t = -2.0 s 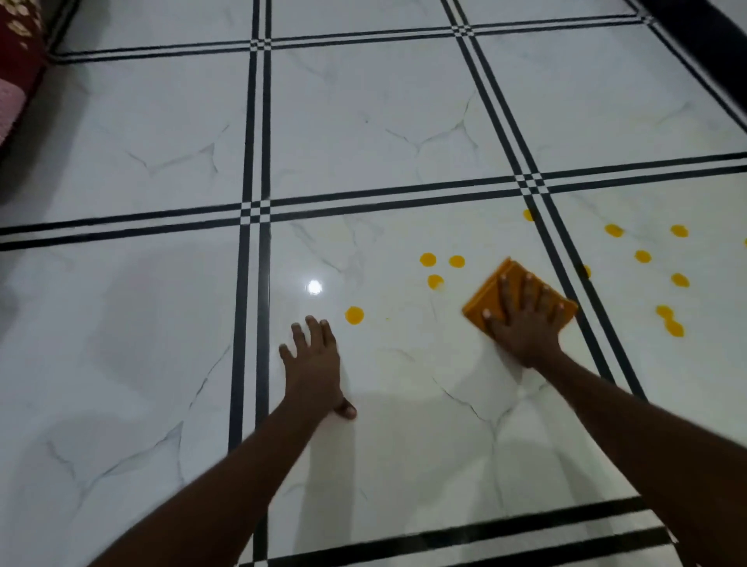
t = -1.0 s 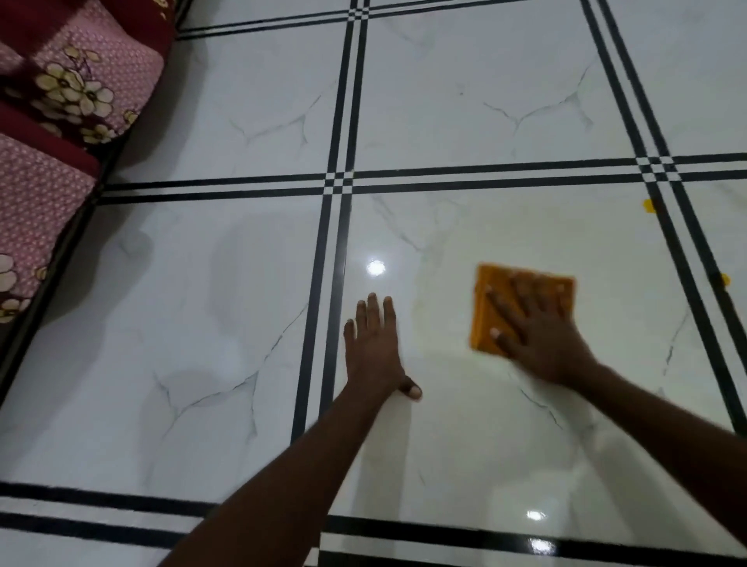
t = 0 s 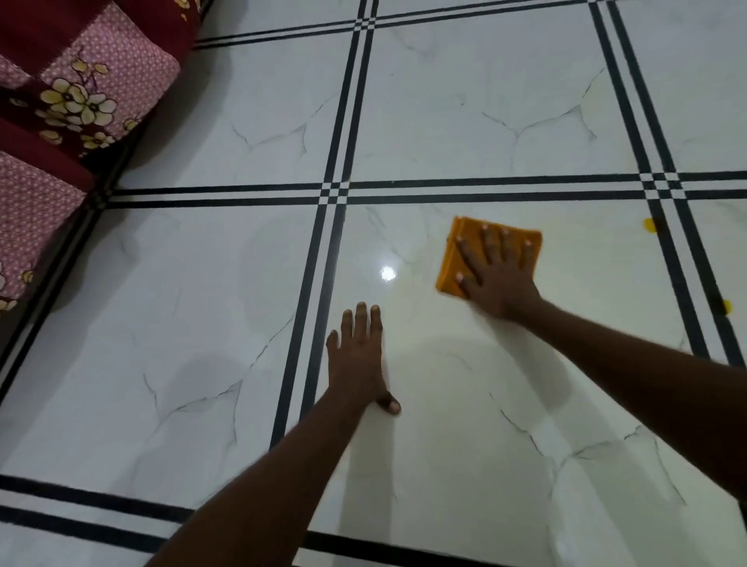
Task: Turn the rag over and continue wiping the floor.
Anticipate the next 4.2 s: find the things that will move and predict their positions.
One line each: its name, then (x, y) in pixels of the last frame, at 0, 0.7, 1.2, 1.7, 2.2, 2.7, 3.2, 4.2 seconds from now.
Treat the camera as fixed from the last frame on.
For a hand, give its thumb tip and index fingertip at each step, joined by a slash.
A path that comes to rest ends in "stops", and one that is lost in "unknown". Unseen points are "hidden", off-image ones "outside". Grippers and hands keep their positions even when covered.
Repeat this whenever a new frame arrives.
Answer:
orange cloth rag: (489, 261) (478, 327) (566, 332) (662, 296) (662, 298) (688, 240) (708, 255) outside
left hand: (398, 405)/(371, 305) (397, 405)/(371, 303) (516, 409)/(490, 302) (538, 385)/(537, 286) (545, 387)/(544, 280) (517, 353)/(540, 279) (543, 380)/(543, 277) (598, 389)/(630, 288)
right hand: (459, 273)/(463, 239) (453, 351)/(445, 308) (532, 347)/(537, 303) (623, 302)/(634, 267) (621, 304)/(632, 268) (646, 236)/(667, 220) (666, 246)/(692, 226) (704, 379)/(745, 341)

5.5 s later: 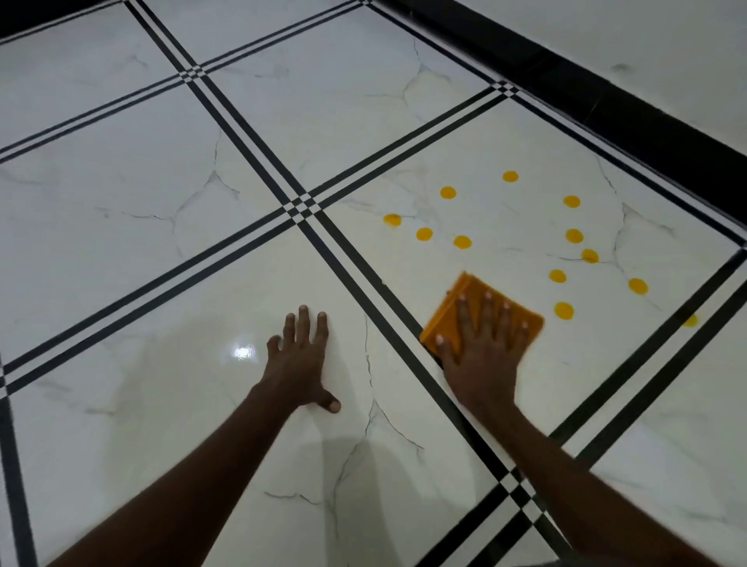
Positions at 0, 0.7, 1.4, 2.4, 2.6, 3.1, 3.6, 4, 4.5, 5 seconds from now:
orange cloth rag: (481, 327) (386, 320) (411, 329) (526, 408) (463, 366) (508, 303) (506, 285) (564, 346) (584, 283) (577, 258)
left hand: (340, 408)/(320, 311) (331, 399)/(323, 309) (334, 391)/(320, 309) (396, 365)/(387, 297) (391, 369)/(389, 298) (411, 386)/(418, 294) (422, 349)/(423, 288) (459, 348)/(460, 272) (488, 365)/(487, 276) (441, 348)/(427, 262)
right hand: (442, 336)/(469, 299) (357, 338)/(366, 296) (445, 317)/(457, 314) (477, 388)/(507, 351) (418, 369)/(429, 322) (470, 300)/(484, 265) (468, 280)/(491, 255) (525, 333)/(551, 306) (551, 268)/(584, 245) (544, 238)/(583, 229)

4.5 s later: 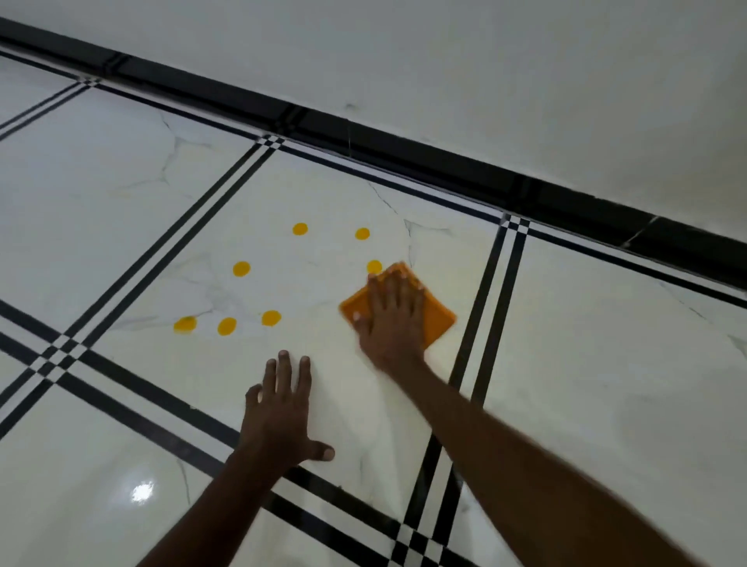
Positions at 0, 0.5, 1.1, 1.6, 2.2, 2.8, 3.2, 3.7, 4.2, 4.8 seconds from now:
orange cloth rag: (397, 312) (383, 290) (356, 269) (344, 224) (249, 264) (225, 295) (342, 254) (360, 259) (333, 267) (323, 284)
left hand: (336, 446)/(301, 351) (281, 455)/(233, 365) (279, 436)/(233, 352) (276, 441)/(233, 358) (241, 446)/(169, 374) (229, 447)/(159, 374) (231, 446)/(163, 373) (227, 448)/(164, 371) (232, 441)/(165, 365) (259, 447)/(208, 357)
right hand: (363, 311)/(383, 277) (345, 285)/(380, 259) (319, 268)/(348, 254) (303, 226)/(328, 213) (212, 282)/(227, 253) (188, 318)/(199, 283) (297, 269)/(319, 247) (316, 272)/(334, 247) (295, 279)/(309, 248) (281, 303)/(298, 268)

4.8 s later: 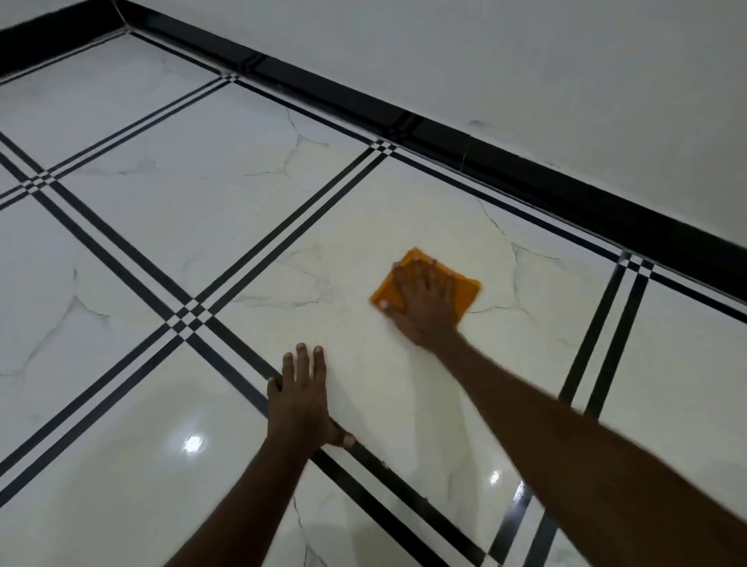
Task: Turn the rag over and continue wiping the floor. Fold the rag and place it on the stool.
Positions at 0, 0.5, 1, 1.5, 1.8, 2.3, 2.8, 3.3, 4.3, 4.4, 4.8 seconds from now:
orange cloth rag: (425, 293) (448, 308) (238, 90) hidden hidden hidden hidden hidden hidden hidden hidden
left hand: (351, 439)/(315, 344) (314, 425)/(285, 354) (231, 79)/(242, 112) unknown
right hand: (384, 305)/(400, 273) (407, 313)/(416, 288) outside/(220, 10) unknown

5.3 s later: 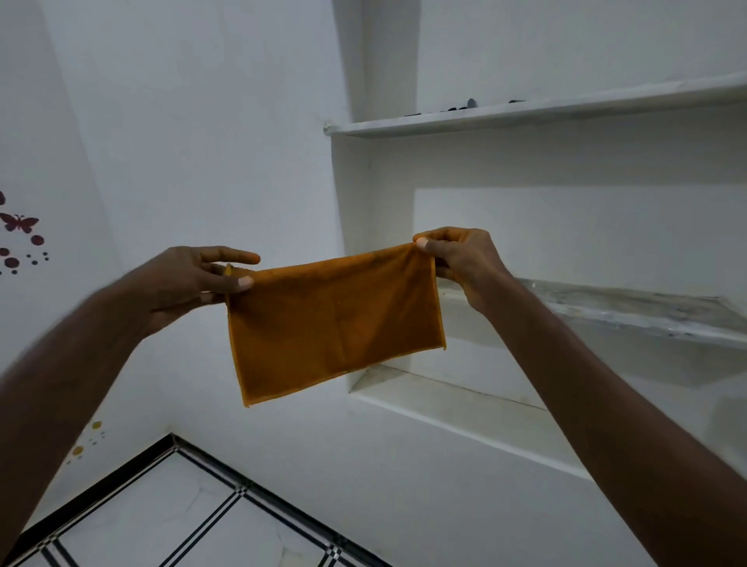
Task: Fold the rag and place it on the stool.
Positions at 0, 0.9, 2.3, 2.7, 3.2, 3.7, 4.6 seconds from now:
orange cloth rag: (336, 321) (303, 303) (536, 517) hidden hidden hidden hidden
left hand: (250, 288)/(259, 268) (206, 235)/(202, 258) (487, 412)/(483, 423) outside unknown
right hand: (419, 241)/(421, 241) (397, 233)/(398, 243) (618, 464)/(545, 471) unknown

